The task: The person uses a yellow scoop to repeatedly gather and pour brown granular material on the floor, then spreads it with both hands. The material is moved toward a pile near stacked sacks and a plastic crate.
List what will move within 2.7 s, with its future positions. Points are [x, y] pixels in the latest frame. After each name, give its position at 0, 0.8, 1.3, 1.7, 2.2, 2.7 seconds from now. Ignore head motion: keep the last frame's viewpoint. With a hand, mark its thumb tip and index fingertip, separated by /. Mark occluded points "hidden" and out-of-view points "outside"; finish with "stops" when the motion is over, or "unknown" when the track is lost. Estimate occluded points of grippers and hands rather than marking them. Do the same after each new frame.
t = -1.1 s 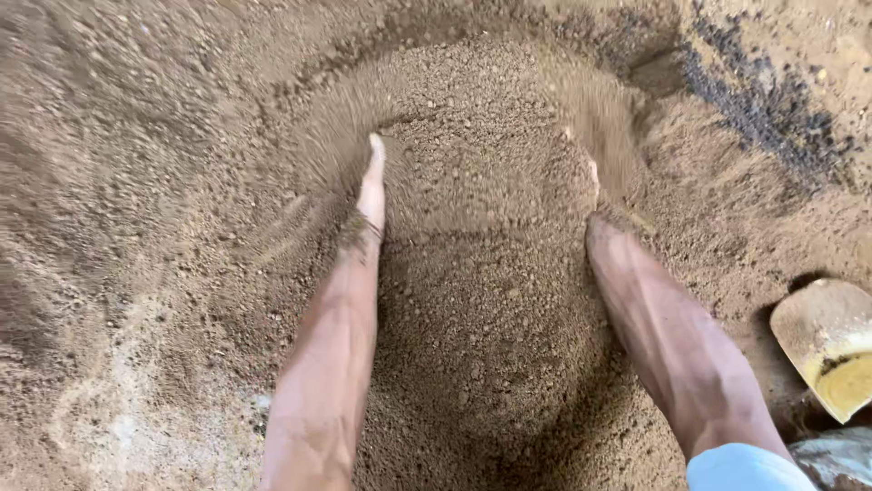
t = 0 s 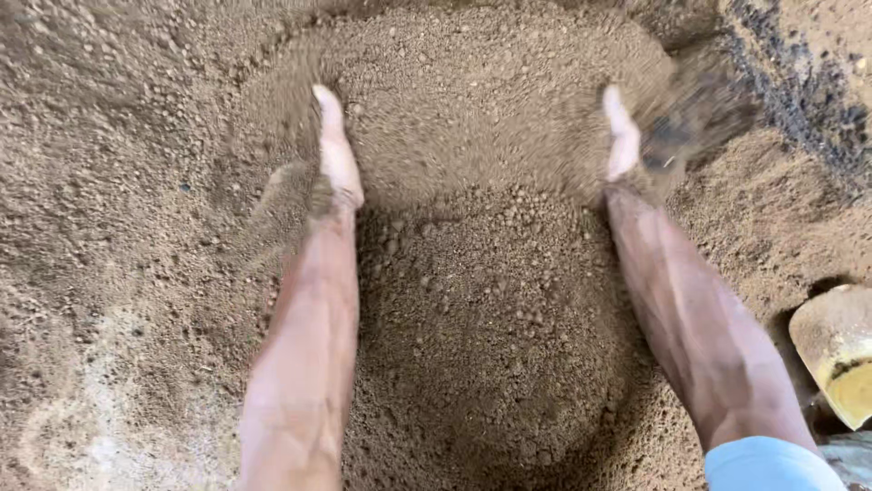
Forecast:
pile of brown granular soil: [488, 239] [500, 290] [486, 246] [467, 204] [465, 266] [524, 356]
left hand: [304, 75]/[316, 90] [220, 181]/[265, 154] [173, 97]/[181, 81] [313, 12]/[323, 26] [382, 124]/[378, 114] [450, 390]/[462, 330]
right hand: [608, 74]/[609, 73] [708, 157]/[679, 142] [721, 90]/[686, 76] [565, 6]/[564, 7] [475, 155]/[478, 102] [620, 367]/[627, 307]

